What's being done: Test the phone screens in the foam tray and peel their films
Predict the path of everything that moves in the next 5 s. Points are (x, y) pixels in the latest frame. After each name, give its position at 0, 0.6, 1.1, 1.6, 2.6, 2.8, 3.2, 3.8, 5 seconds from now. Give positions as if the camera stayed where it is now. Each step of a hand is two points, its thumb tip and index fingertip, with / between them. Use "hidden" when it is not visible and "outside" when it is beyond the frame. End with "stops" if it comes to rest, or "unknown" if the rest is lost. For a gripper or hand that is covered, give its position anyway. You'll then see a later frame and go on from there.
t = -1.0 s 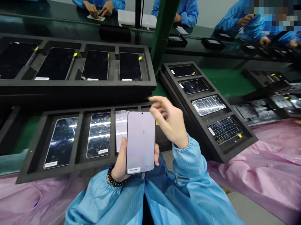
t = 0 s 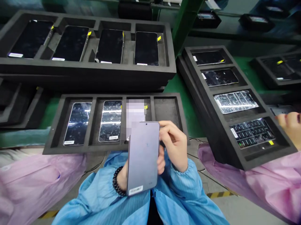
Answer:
smartphone with lit lavender screen: (143, 157) (152, 159) (154, 157) (155, 154) (163, 156) (162, 151) (171, 118) stops
smartphone with lit lavender screen: (135, 114) (135, 114) (135, 114) (135, 114) (135, 114) (135, 114) (135, 114) (134, 119) (151, 142)
clear screen film with yellow tab: (143, 157) (154, 158) (154, 163) (159, 154) (137, 136) (155, 154) (171, 118) stops
clear screen film with yellow tab: (135, 114) (135, 114) (135, 114) (135, 114) (135, 114) (135, 114) (135, 114) (134, 119) (151, 142)
left hand: (148, 137)/(167, 146) (130, 147)/(158, 152) unknown
right hand: (160, 130)/(161, 141) (170, 182)/(163, 171) (181, 200)/(168, 186) (156, 137)/(157, 144) (171, 112)/(161, 123) (197, 115)/(190, 126) (203, 125)/(196, 130) (188, 121)/(181, 127) (175, 129)/(176, 136)

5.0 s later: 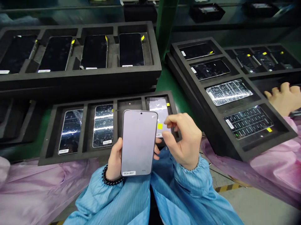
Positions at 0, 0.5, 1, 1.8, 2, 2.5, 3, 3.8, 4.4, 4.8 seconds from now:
smartphone with lit lavender screen: (139, 142) (143, 153) (148, 149) (157, 158) (156, 156) (120, 130) (150, 140) (157, 148) (131, 120) (155, 116)
clear screen film with yellow tab: (139, 142) (140, 158) (146, 149) (122, 147) (154, 161) (120, 130) (151, 140) (134, 144) (131, 120) (155, 116)
black four-slot foam tray: (116, 126) (116, 126) (116, 126) (116, 126) (116, 126) (116, 126) (116, 126) (116, 126) (116, 126) (123, 123)
left hand: (124, 132)/(154, 136) (125, 143)/(149, 143) (143, 142)/(154, 137) (126, 141)/(155, 138) (125, 140)/(154, 136) (101, 130)/(115, 117) (133, 138)/(142, 125) (140, 145)/(145, 129) (121, 120)/(121, 109) (120, 144)/(121, 132)
right hand: (162, 127)/(165, 134) (158, 191)/(159, 179) (139, 135)/(148, 146) (164, 116)/(155, 133) (173, 112)/(167, 133) (172, 126)/(175, 114) (158, 123)/(169, 133) (149, 113)/(145, 132) (178, 120)/(180, 111) (181, 115)/(178, 99)

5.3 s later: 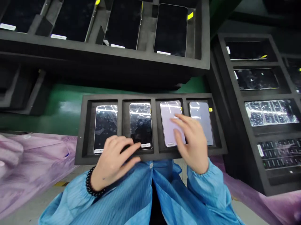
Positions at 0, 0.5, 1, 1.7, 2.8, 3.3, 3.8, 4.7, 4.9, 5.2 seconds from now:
left hand: (134, 152)/(138, 144) (143, 146)/(151, 127) (115, 125)/(107, 99) (103, 110)/(105, 106) (113, 122)/(108, 104) (78, 156)/(92, 146) (68, 136)/(82, 111) (88, 133)/(97, 110) (94, 130)/(101, 111) (82, 128)/(89, 107)
right hand: (176, 129)/(170, 120) (156, 129)/(151, 121) (151, 128)/(146, 125) (154, 129)/(144, 125) (152, 127)/(144, 122) (142, 149)/(134, 144) (144, 123)/(140, 107) (134, 121)/(133, 111) (135, 121)/(133, 110) (140, 120)/(136, 109)

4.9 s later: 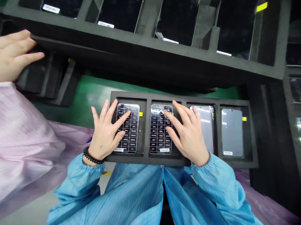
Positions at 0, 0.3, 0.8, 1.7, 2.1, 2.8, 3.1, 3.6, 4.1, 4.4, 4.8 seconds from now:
left hand: (125, 131)/(131, 111) (116, 128)/(121, 106) (115, 124)/(123, 107) (129, 123)/(135, 107) (115, 133)/(124, 110) (125, 137)/(130, 119) (116, 148)/(124, 126) (120, 149)/(128, 129) (108, 159)/(119, 138) (110, 158)/(122, 143) (120, 163)/(130, 142)
right hand: (167, 125)/(164, 113) (175, 127)/(170, 113) (157, 120)/(154, 109) (173, 123)/(170, 112) (173, 133)/(168, 123) (163, 139)/(158, 128) (157, 142)/(152, 130) (172, 142)/(167, 132) (169, 149)/(165, 141) (163, 152)/(157, 142) (172, 161)/(165, 156)

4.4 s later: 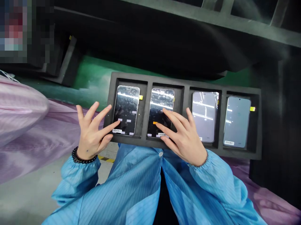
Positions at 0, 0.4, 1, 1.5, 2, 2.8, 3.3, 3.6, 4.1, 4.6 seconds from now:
left hand: (109, 135)/(121, 122) (118, 140)/(129, 122) (112, 129)/(113, 110) (115, 121)/(102, 90) (119, 123)/(105, 88) (114, 111)/(95, 76) (104, 111)/(100, 90) (105, 108)/(111, 86) (130, 103)/(137, 87) (137, 104)/(141, 91)
right hand: (161, 135)/(157, 125) (170, 143)/(163, 139) (153, 141)/(149, 136) (128, 144)/(126, 134) (133, 140)/(131, 128) (137, 141)/(134, 132) (136, 142)/(129, 130) (172, 117)/(166, 104) (158, 101)/(156, 92) (156, 101)/(152, 92)

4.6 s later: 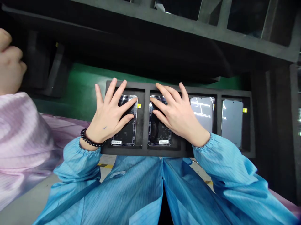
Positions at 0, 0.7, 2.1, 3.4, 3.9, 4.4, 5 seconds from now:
left hand: (136, 115)/(138, 99) (119, 112)/(120, 96) (123, 137)/(116, 116) (108, 141)/(111, 134) (124, 139)/(141, 124) (124, 137)/(132, 117) (104, 142)/(112, 129)
right hand: (154, 110)/(150, 100) (171, 109)/(168, 101) (171, 131)/(170, 123) (179, 144)/(173, 131) (169, 142)/(158, 122) (174, 149)/(170, 142) (176, 149)/(172, 143)

